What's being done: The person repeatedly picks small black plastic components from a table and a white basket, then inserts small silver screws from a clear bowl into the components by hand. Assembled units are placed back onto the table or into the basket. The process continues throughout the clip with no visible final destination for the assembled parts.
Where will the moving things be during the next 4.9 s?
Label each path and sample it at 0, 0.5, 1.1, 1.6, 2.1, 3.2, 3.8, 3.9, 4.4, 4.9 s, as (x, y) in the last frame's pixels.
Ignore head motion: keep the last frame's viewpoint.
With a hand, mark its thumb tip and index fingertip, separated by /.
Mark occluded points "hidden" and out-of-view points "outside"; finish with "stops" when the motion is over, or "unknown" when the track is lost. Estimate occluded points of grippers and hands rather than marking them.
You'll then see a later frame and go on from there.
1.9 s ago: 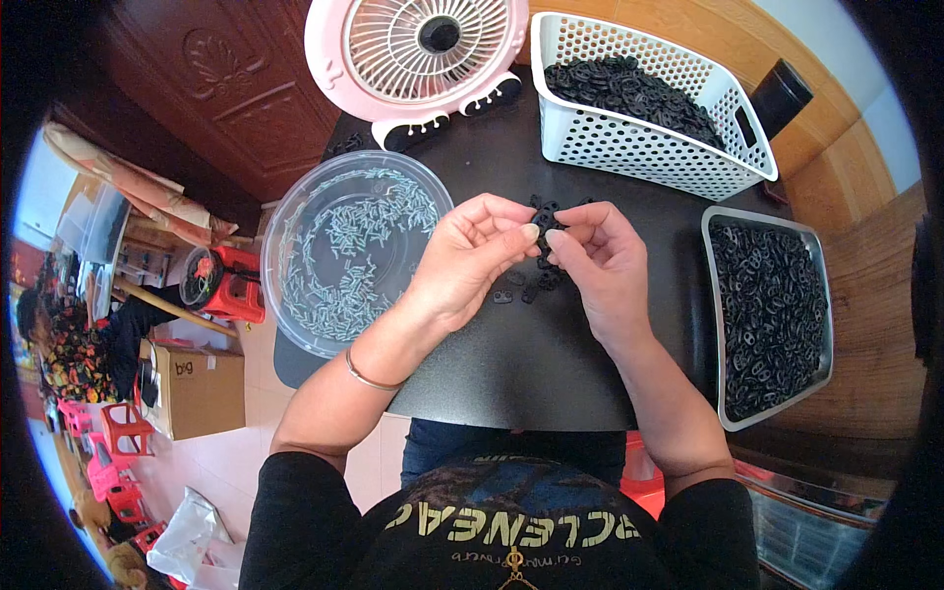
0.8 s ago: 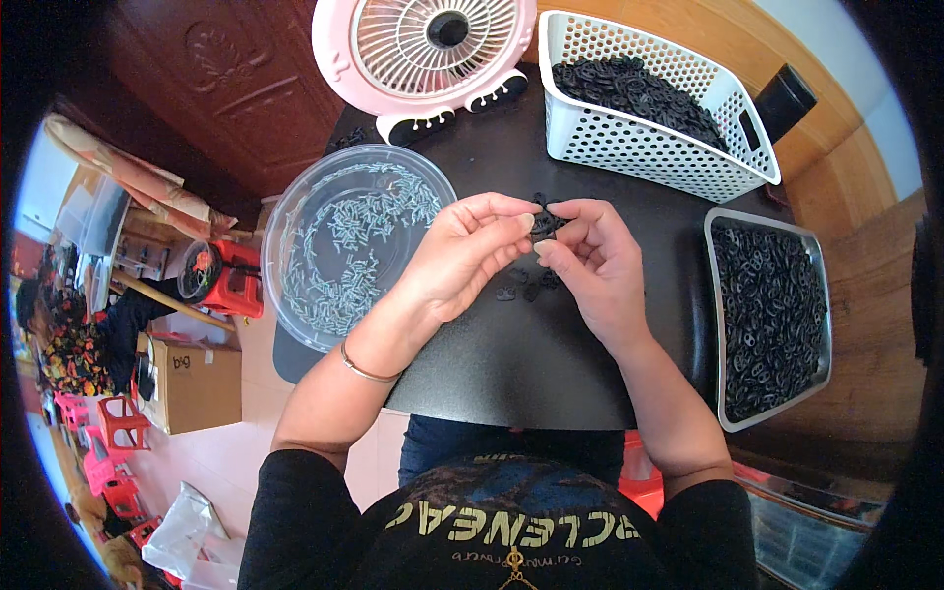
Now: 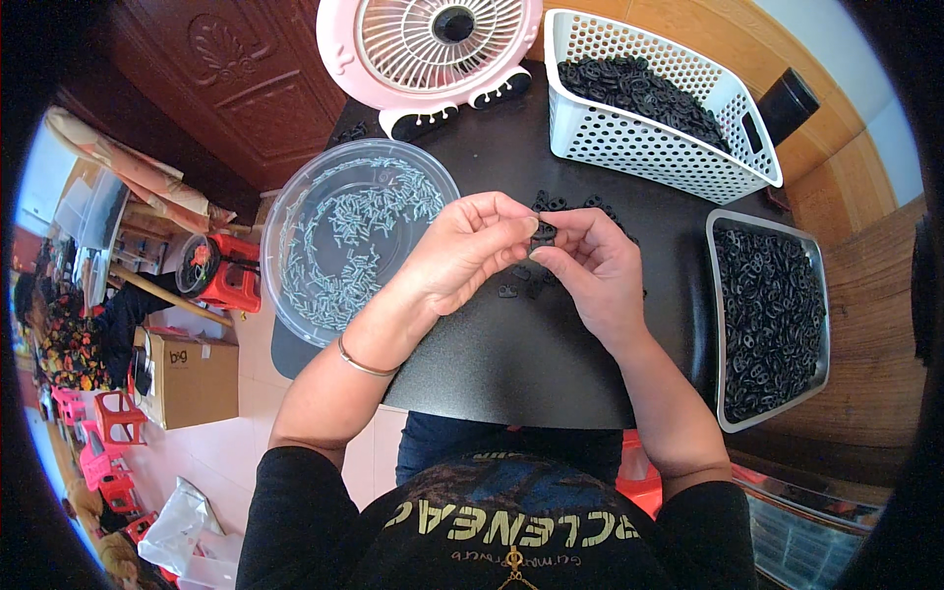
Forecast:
black plastic cord lock: (544, 232) (545, 233) (547, 233) (546, 235) (549, 222) stops
right hand: (538, 253)/(544, 219) (536, 253)/(543, 217) (535, 255)/(543, 219) (533, 254)/(540, 220) (547, 241)/(553, 207) (556, 238)/(550, 200) (558, 233)/(563, 191) (558, 233)/(567, 192) (557, 233)/(566, 192) (554, 239)/(561, 200)

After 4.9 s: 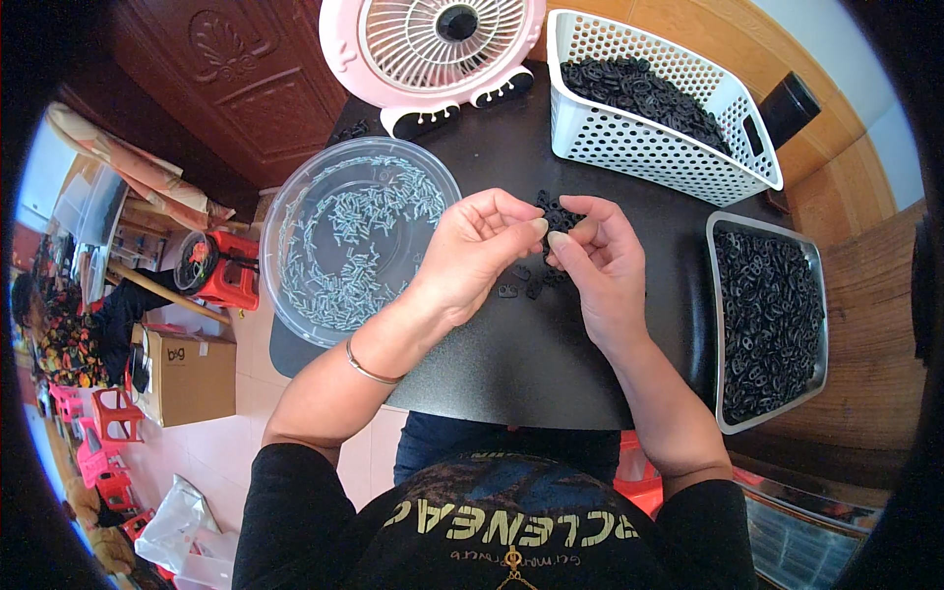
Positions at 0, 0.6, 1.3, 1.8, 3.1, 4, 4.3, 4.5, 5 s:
black plastic cord lock: (556, 221) (549, 226) (551, 240) (556, 236) (698, 169) hidden hidden hidden hidden
left hand: (536, 224)/(534, 216) (531, 218)/(529, 210) (536, 229)/(532, 213) (538, 227)/(538, 209) (481, 423)/(462, 400) (457, 446)/(439, 423) (357, 419)/(371, 396) (283, 263)/(287, 247) (312, 250)/(309, 248)
right hand: (555, 240)/(563, 201) (541, 250)/(550, 208) (533, 258)/(546, 224) (539, 252)/(549, 219) (683, 179)/(697, 149) (614, 208)/(616, 185) (603, 225)/(606, 203) (589, 229)/(590, 211) (586, 234)/(587, 215)

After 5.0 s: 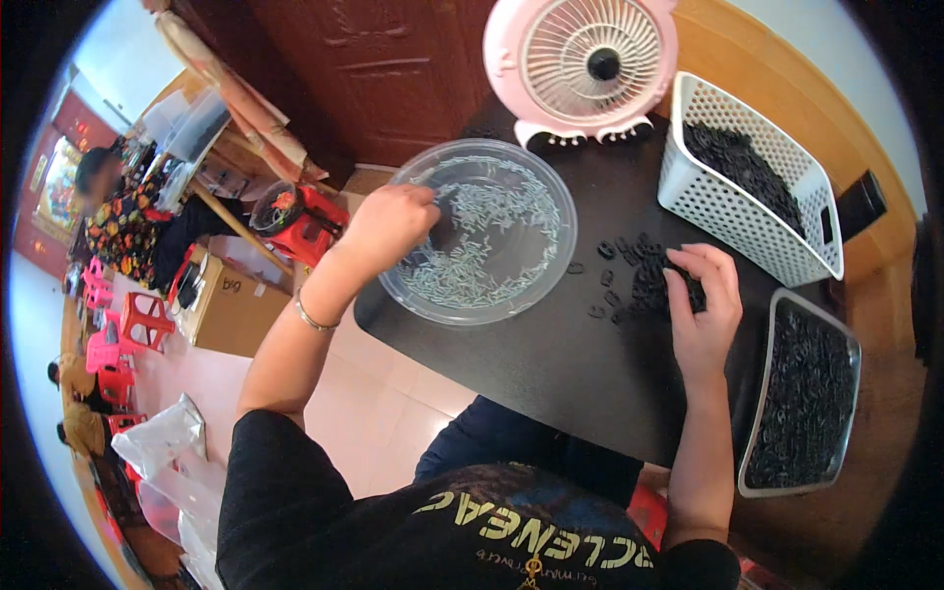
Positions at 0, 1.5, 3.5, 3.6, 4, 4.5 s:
small silver spring: hidden (637, 242) (652, 264) (652, 265) (648, 268) (657, 269)
left hand: (422, 225)/(420, 222) (630, 234)/(636, 218) (642, 265)/(643, 262) (644, 267)/(644, 267) (639, 273)/(637, 270) (646, 277)/(648, 266)
right hand: (673, 274)/(678, 257) (663, 273)/(661, 256) (666, 272)/(665, 261) stops

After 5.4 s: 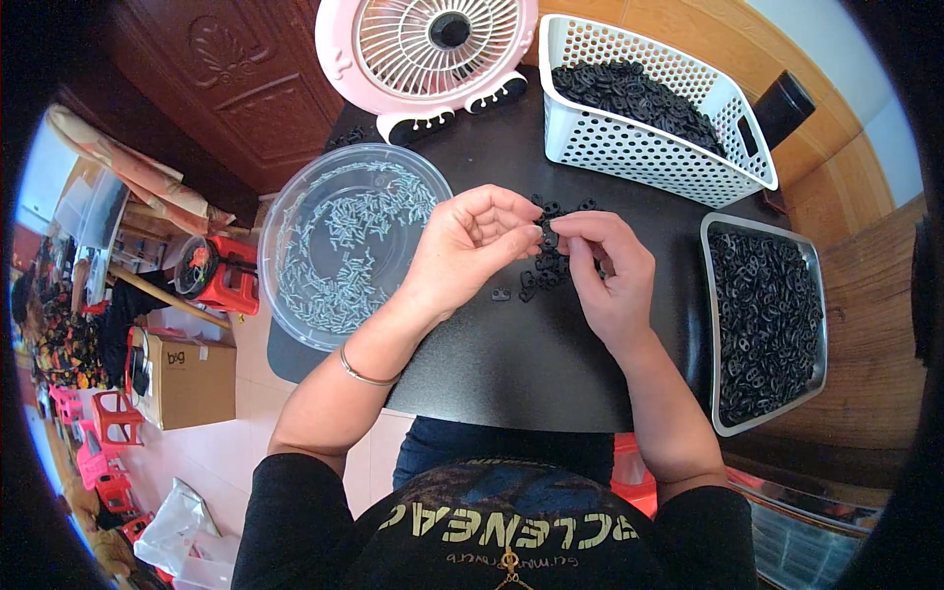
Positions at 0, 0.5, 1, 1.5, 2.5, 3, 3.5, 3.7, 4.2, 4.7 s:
black plastic cord lock plunger: (558, 233) (579, 217) (579, 216) (571, 222) (558, 231) (551, 234) (550, 235) (553, 230) stops
black plastic cord lock housing: hidden hidden hidden (527, 220) (544, 227) (544, 231) (541, 227) (541, 224) (546, 224) (551, 229)
left hand: (532, 232)/(535, 214) (504, 233)/(513, 196) (498, 255)/(513, 230) (527, 232)/(533, 206) (532, 232)/(541, 213) (536, 237)/(535, 225) (533, 236)/(530, 207) (535, 234)/(534, 206) (533, 232)/(532, 205) (540, 236)/(538, 217)
right hand: (568, 243)/(563, 228) (579, 229)/(579, 209) (580, 227)/(577, 208) (571, 231)/(564, 213) (562, 240)/(564, 225) (555, 248)/(557, 233) (556, 245)/(560, 233) (559, 243)/(563, 228) stops

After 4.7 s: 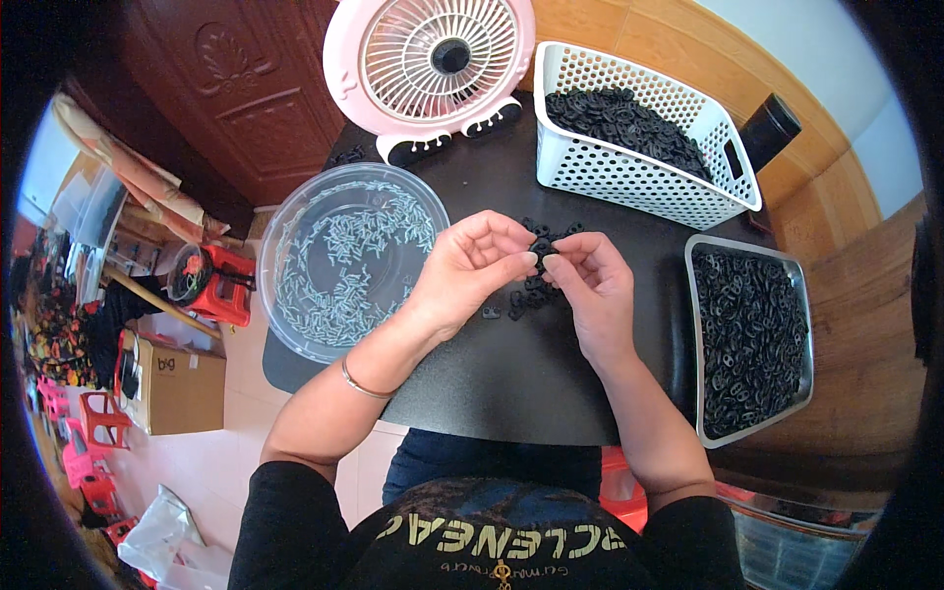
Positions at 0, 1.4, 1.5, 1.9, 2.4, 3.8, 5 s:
black plastic cord lock housing: (540, 251) (541, 271) (540, 272) (542, 275) (542, 272) hidden hidden
left hand: (529, 258)/(528, 240) (525, 265)/(526, 232) (524, 265)/(524, 234) (524, 271)/(526, 240) (526, 265)/(525, 231) (474, 208)/(479, 197) (513, 277)/(516, 256)
right hand: (550, 260)/(557, 249) (527, 292)/(533, 254) (527, 293)/(533, 255) (527, 290)/(534, 260) (526, 290)/(532, 255) (493, 307)/(483, 285) (565, 253)/(552, 231)

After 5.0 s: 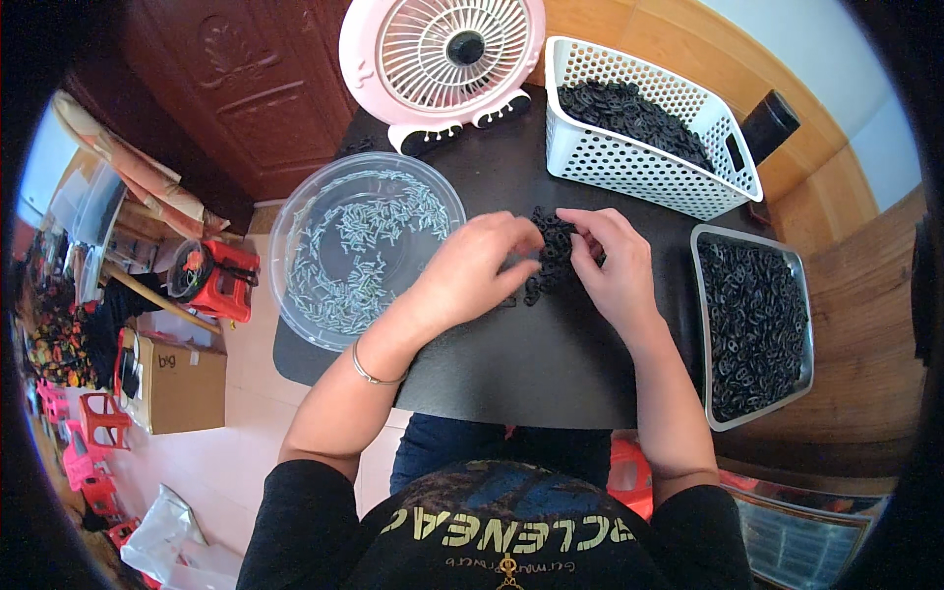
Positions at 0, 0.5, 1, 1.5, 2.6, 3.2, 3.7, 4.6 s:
left hand: (529, 263)/(532, 242) (529, 310)/(532, 280) (576, 372)/(566, 358) (465, 429)/(462, 417) (233, 372)/(224, 369) (225, 323)/(219, 307) (251, 274)/(249, 266) (245, 289)/(216, 294)
right hand: (578, 240)/(567, 219) (578, 238)/(572, 226) (581, 245)/(578, 235) (623, 279)/(616, 268) (634, 360)/(631, 353) (644, 360)/(647, 355) stops

